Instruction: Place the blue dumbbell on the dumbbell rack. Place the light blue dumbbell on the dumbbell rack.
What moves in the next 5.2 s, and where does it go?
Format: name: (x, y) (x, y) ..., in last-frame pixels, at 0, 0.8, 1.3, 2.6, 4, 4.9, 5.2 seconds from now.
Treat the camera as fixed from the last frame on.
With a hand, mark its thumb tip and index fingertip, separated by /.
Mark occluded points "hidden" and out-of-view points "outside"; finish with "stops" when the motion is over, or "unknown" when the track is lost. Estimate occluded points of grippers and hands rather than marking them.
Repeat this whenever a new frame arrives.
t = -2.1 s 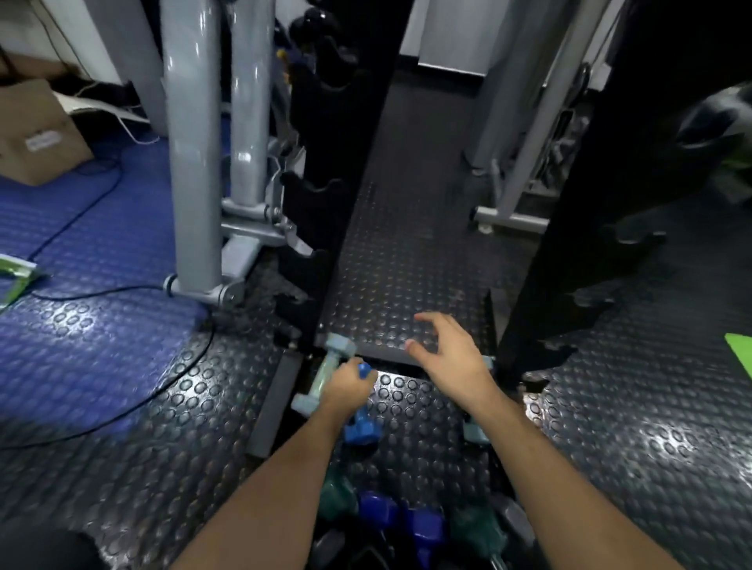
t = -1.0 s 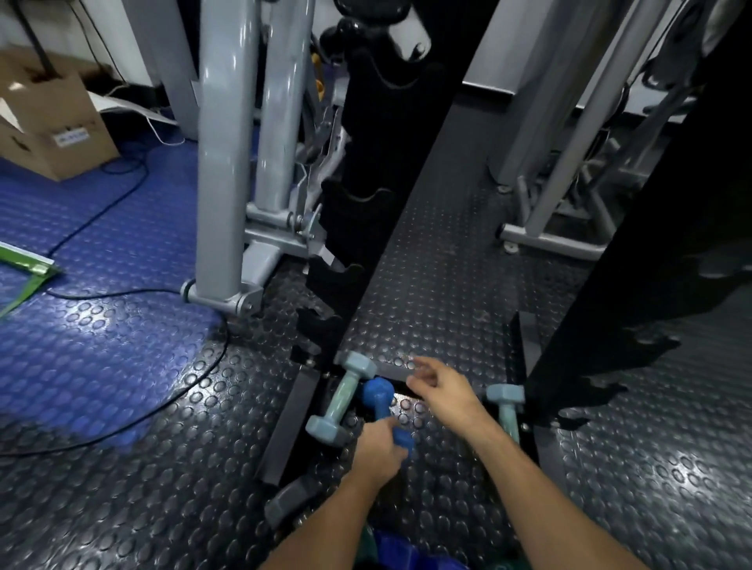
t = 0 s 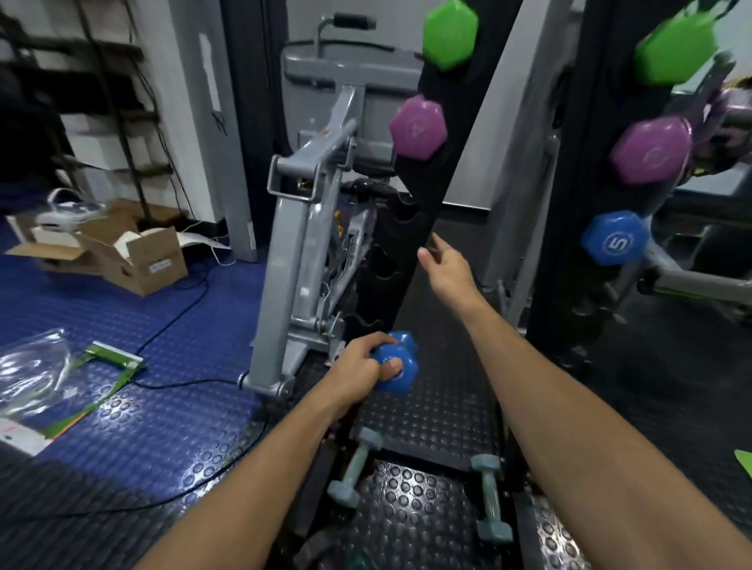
blue dumbbell: (396, 362) (361, 195) (387, 192) (398, 209) stops
light blue dumbbell: (490, 498) (490, 498) (490, 498) (490, 498) (489, 500) (497, 432) (514, 397)
left hand: (395, 366)/(397, 348) (369, 207)/(373, 183) (393, 200)/(397, 181) (410, 267)/(371, 241) (443, 479)/(444, 476) (482, 396)/(460, 396) (499, 367)/(489, 375)
right hand: (418, 251)/(426, 234) (422, 235)/(433, 204) (422, 235)/(436, 202) (436, 290)/(446, 262) (480, 508)/(496, 506) (493, 452)/(500, 441) (518, 422)/(515, 392)

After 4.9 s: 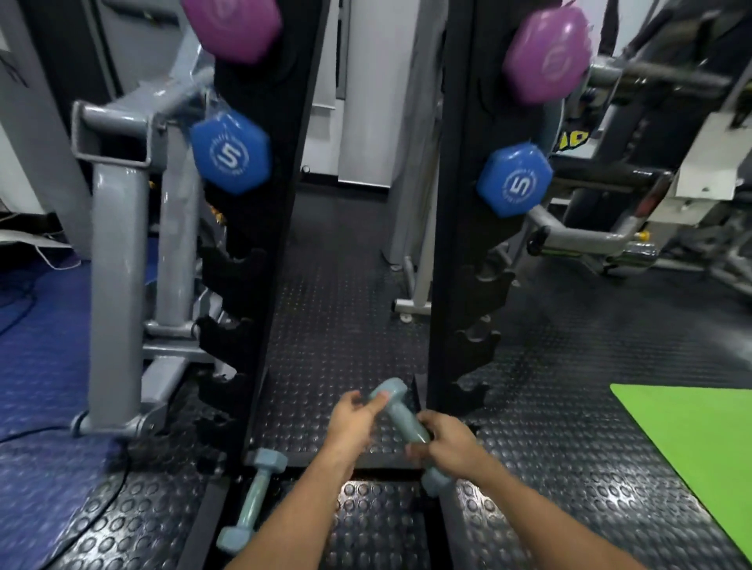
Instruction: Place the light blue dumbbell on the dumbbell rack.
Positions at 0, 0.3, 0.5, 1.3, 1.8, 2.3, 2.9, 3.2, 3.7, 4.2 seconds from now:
light blue dumbbell: (409, 429) (424, 389) (467, 370) (555, 253) (535, 248) (523, 254) (499, 272) (494, 276) stops
left hand: (388, 391)/(364, 393) (400, 356)/(391, 366) (429, 343)/(421, 350) (532, 283)/(521, 301) (532, 255)/(532, 274) (496, 245)/(542, 279) (477, 255)/(510, 293) (472, 264)/(469, 293) (349, 352)/(349, 371) (256, 495)/(236, 507)
right hand: (406, 455)/(414, 438) (428, 420)/(423, 381) (471, 400)/(456, 348) (554, 235)/(568, 217) (535, 245)/(540, 220) (559, 197)/(513, 233) (552, 191)/(500, 219) (568, 203)/(527, 217) (407, 367)/(405, 364) (293, 478)/(290, 483)

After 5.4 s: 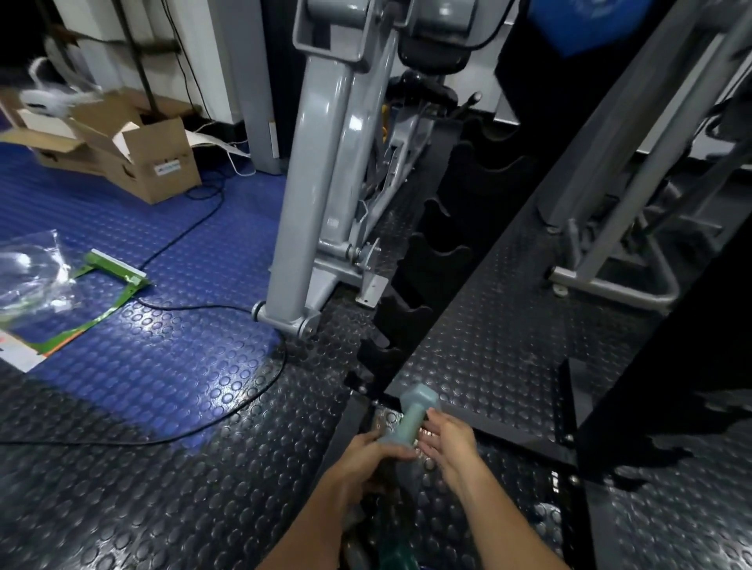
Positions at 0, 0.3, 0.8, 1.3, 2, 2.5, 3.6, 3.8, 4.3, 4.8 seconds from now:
light blue dumbbell: (408, 427) (409, 421) (421, 395) (384, 396) (404, 198) (453, 68) (459, 119) (475, 120) (492, 151) (478, 170)
left hand: (418, 460)/(392, 444) (430, 459)/(408, 446) (390, 359)/(393, 393) (374, 297)/(373, 321) (324, 143)/(366, 182) (378, 28)/(409, 78) (414, 41)/(454, 99) (435, 26)/(467, 78) (467, 10)/(487, 66) (479, 52)/(487, 83)
right hand: (425, 417)/(425, 415) (409, 408)/(411, 417) (416, 385)/(410, 385) (391, 408)/(407, 385) (452, 256)/(469, 227) (475, 95)/(496, 135) (500, 93)/(468, 155) (529, 145)/(447, 192) (526, 144)/(533, 158) (563, 119)/(576, 125)

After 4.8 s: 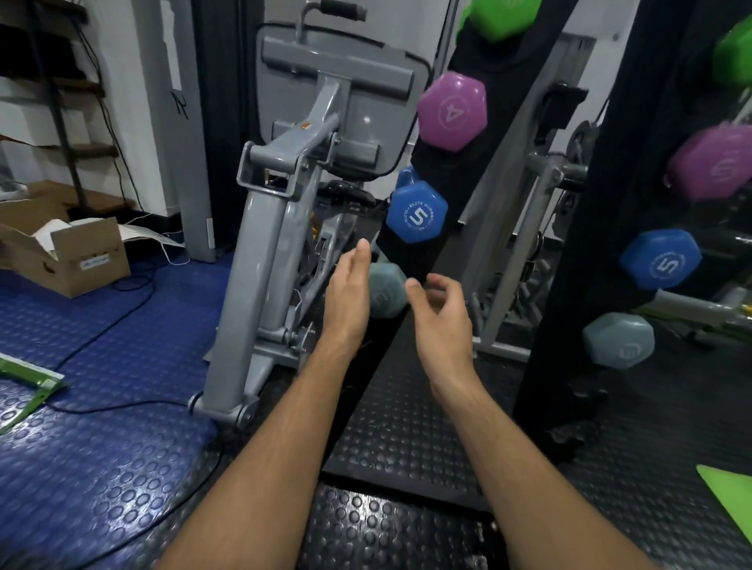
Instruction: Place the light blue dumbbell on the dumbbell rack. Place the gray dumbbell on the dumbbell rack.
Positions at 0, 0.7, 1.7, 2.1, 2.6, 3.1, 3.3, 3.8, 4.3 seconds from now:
gray dumbbell: hidden outside hidden hidden outside outside outside outside (520, 528)
left hand: (363, 241)/(374, 246) (422, 450)/(406, 448) outside outside outside outside outside (529, 534)/(520, 563) (485, 534)/(485, 567)
right hand: (412, 278)/(425, 275) (434, 457)/(438, 448) outside outside outside outside outside outside/(530, 546) (501, 521)/(537, 494)

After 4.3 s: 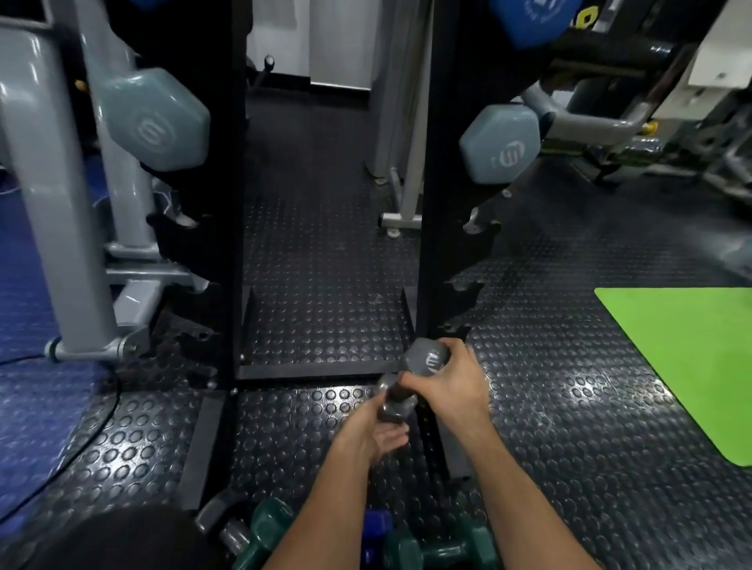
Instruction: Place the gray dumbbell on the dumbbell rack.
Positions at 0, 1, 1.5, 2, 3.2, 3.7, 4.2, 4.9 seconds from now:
gray dumbbell: (411, 380) (568, 302) (591, 199) (535, 191) (489, 226) (487, 230) (481, 237) (481, 237)
dark green dumbbell: (261, 541) (261, 541) (261, 541) (261, 541) (261, 541) (261, 541) (261, 541) outside
left hand: (395, 392)/(400, 418) (507, 279)/(505, 287) (441, 173)/(439, 191) (433, 179)/(442, 174) (448, 175)/(441, 171) (437, 203)/(430, 213) (258, 442)/(238, 447) (215, 557)/(206, 557)
right hand: (396, 378)/(436, 343) (594, 366)/(584, 316) (548, 258)/(573, 219) (508, 225)/(518, 182) (470, 248)/(508, 188) (469, 247)/(512, 209) (320, 408)/(325, 440) (244, 565)/(265, 514)

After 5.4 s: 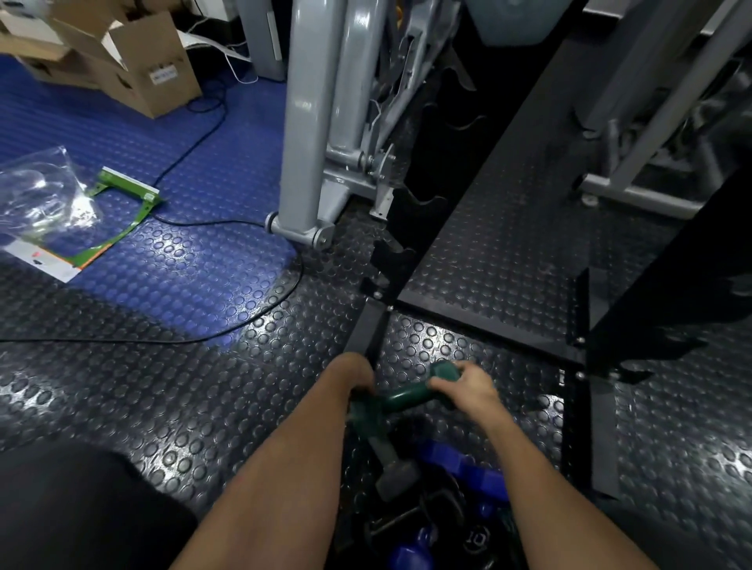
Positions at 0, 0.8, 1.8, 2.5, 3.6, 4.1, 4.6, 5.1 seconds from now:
gray dumbbell: (381, 444) (379, 442) (374, 391) (358, 159) (419, 48) (437, 54) (450, 99) (454, 105)
dark green dumbbell: (405, 397) (443, 405) (437, 420) stops
left hand: (374, 389)/(365, 387) (387, 410)/(394, 423) (379, 347)/(382, 369) (334, 94)/(365, 141) outside/(419, 62) outside/(444, 53) outside/(455, 65) (429, 1)/(460, 60)
right hand: (429, 386)/(444, 374) (438, 394)/(453, 377) (394, 405)/(405, 393) (367, 211)/(415, 198) (428, 58)/(433, 107) (476, 51)/(450, 121) (478, 65)/(462, 143) (473, 74)/(459, 146)

